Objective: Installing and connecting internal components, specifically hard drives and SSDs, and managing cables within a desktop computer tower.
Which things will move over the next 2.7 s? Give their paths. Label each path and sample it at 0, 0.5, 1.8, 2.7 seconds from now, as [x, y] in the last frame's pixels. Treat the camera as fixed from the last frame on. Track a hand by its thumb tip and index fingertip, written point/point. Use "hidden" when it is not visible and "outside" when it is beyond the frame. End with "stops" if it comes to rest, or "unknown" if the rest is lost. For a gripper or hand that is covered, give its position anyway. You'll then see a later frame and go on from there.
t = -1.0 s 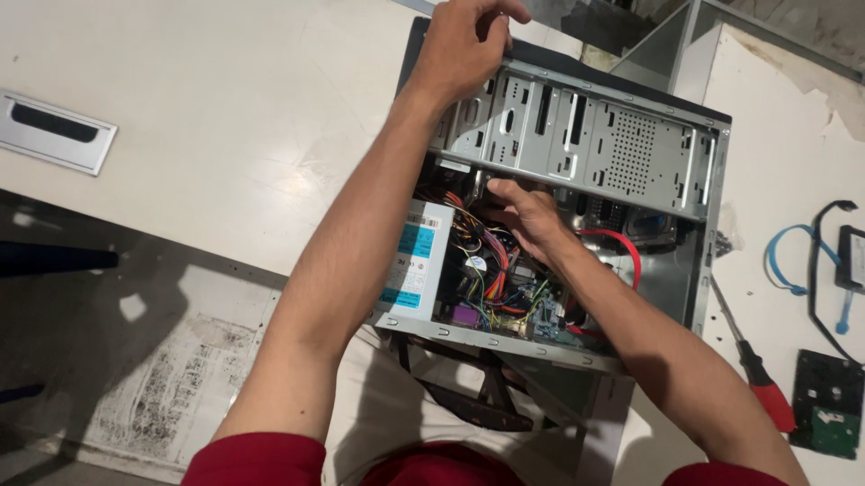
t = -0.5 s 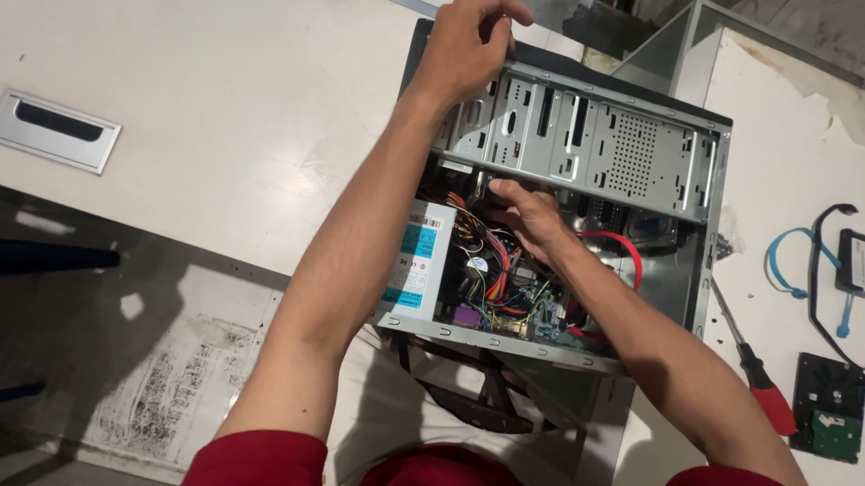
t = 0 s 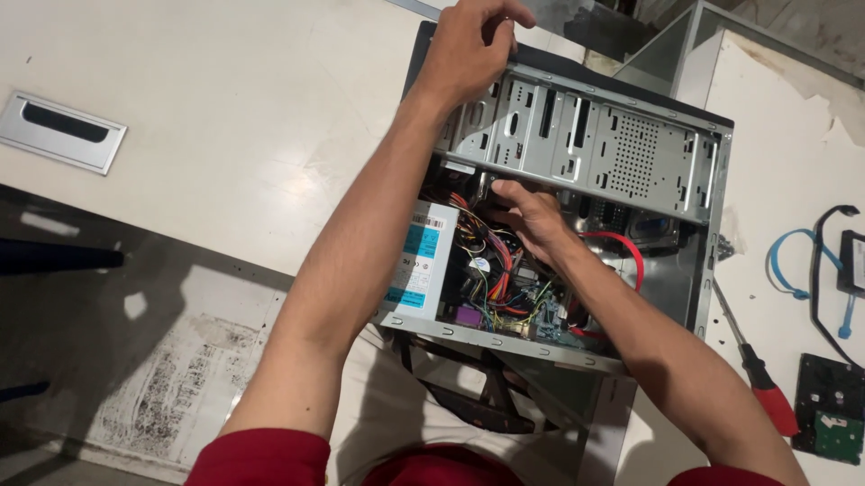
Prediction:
multicolored power cable bundle: [496, 246] [494, 245] [502, 259] [502, 263]
left hand: [506, 23]/[532, 27] [508, 20]/[533, 27] [497, 208]/[472, 189] [489, 188]/[467, 195]

